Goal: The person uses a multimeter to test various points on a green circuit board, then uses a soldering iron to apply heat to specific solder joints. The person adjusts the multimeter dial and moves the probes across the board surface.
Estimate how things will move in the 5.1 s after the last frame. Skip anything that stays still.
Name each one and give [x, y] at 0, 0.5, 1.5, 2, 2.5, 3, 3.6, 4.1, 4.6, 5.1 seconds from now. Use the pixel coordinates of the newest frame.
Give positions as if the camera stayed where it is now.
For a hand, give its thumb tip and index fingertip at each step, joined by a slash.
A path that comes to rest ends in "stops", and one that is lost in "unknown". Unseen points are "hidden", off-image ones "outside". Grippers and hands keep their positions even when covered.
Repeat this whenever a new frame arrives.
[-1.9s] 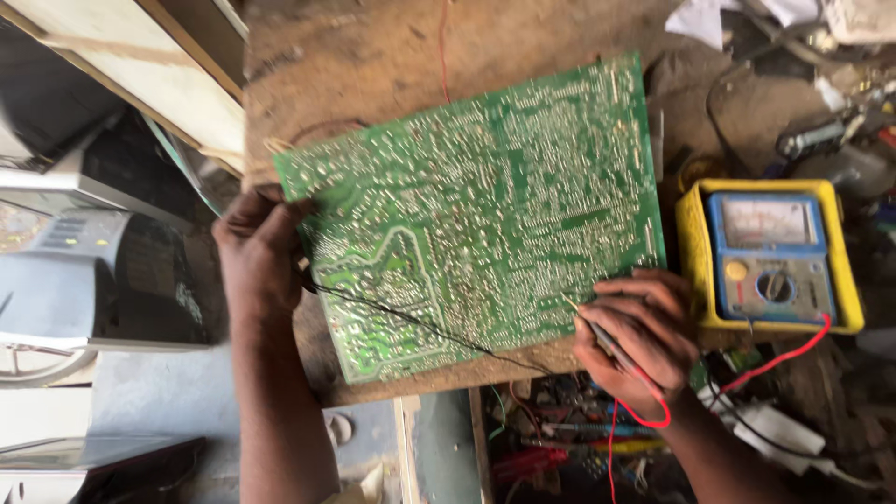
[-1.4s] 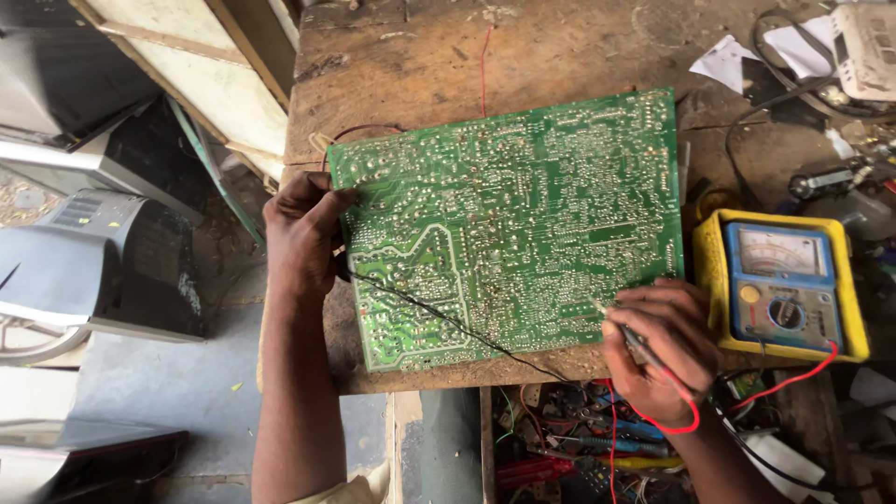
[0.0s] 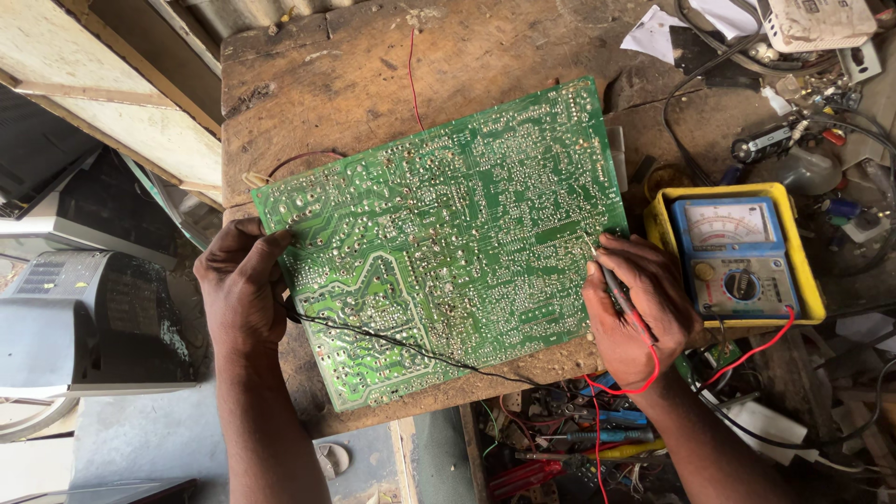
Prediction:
right hand: [593, 264]/[604, 250] [592, 265]/[603, 250] [590, 264]/[600, 250] [586, 265]/[599, 251] [584, 265]/[596, 253] [583, 268]/[595, 256] [584, 269]/[598, 257] [579, 272]/[586, 261] stops

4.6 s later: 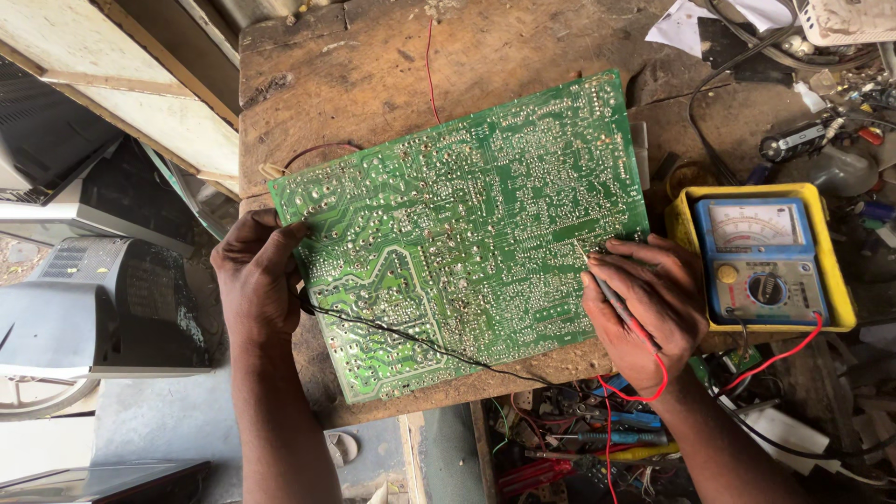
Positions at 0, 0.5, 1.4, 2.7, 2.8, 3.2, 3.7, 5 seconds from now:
red multimeter test probe: [617, 302] [619, 302] [619, 306] [617, 308] [617, 308] [616, 312] [621, 321] [594, 291]
right hand: [584, 272]/[595, 261] [586, 272]/[594, 259] [585, 273]/[593, 262] [582, 277]/[590, 264] [582, 277]/[591, 264] [579, 280]/[588, 268] [588, 284]/[597, 277] [567, 266]/[573, 249]

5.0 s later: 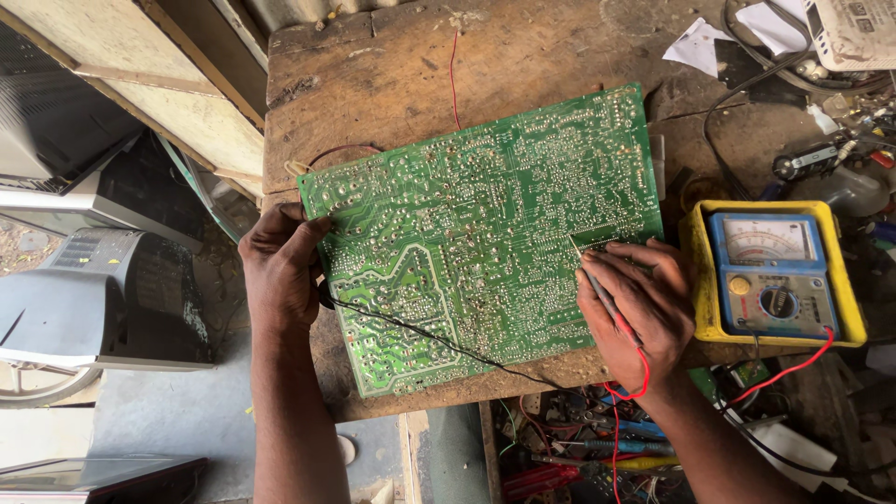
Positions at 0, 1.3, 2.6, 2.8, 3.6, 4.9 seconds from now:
red multimeter test probe: [606, 298] [618, 270] [606, 291] [607, 286] [634, 276] [634, 271]
right hand: [579, 273]/[587, 256] [590, 248]/[598, 232] [579, 265]/[587, 246] [579, 260]/[585, 241] [605, 252]/[616, 235] [602, 250]/[613, 233]

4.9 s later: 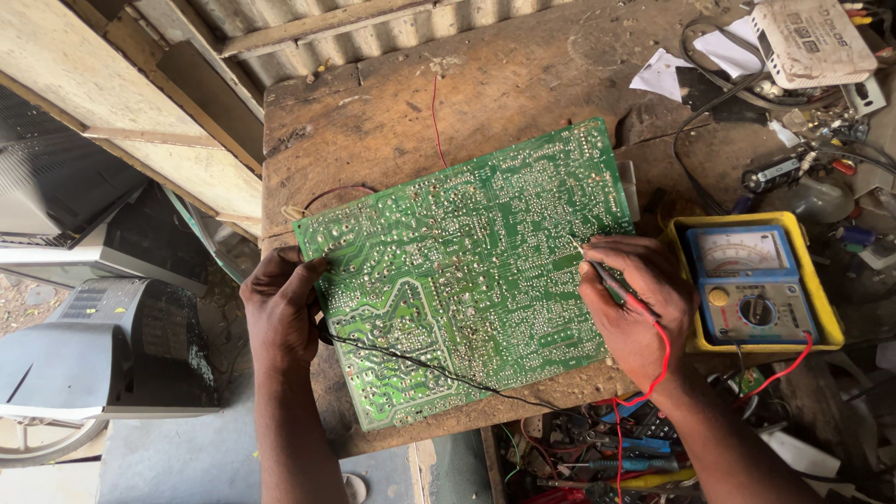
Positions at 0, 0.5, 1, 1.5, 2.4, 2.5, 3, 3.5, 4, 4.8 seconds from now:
right hand: [585, 268]/[592, 251] [581, 255]/[587, 235] [578, 258]/[584, 237] [592, 252]/[600, 236] stops

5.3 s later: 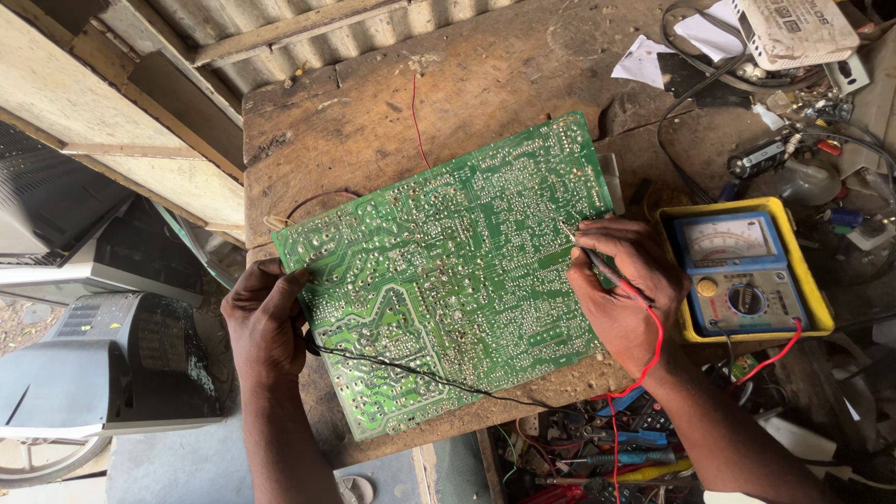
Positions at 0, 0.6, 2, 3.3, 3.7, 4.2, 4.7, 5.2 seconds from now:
red multimeter test probe: [606, 270] [608, 270] [617, 274] stops

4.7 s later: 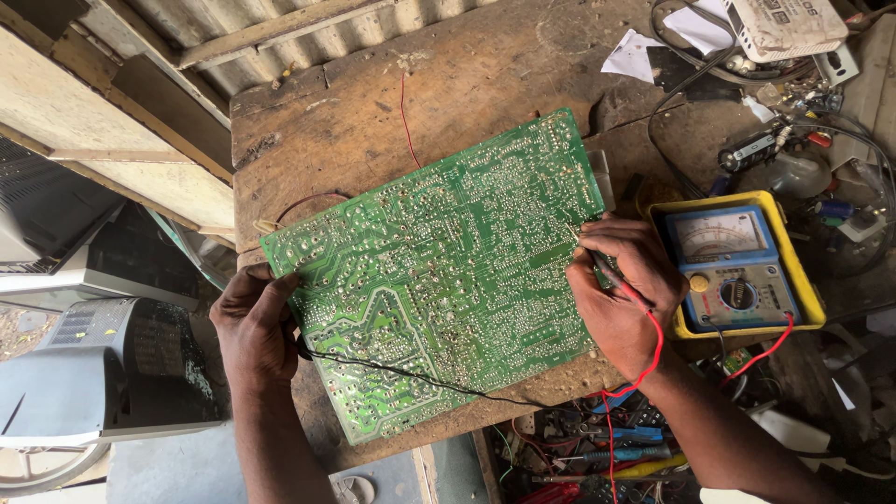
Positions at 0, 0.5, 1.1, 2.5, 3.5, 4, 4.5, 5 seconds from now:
red multimeter test probe: [610, 274] [612, 274] [617, 275] [654, 248] [631, 265] [648, 351] [643, 378] [633, 373]
right hand: [581, 249]/[587, 238] [583, 247]/[590, 236] [586, 246]/[595, 236] [617, 225]/[620, 209] [599, 236]/[609, 224] [602, 311]/[617, 297] [604, 339]/[618, 336] [589, 333]/[600, 331]

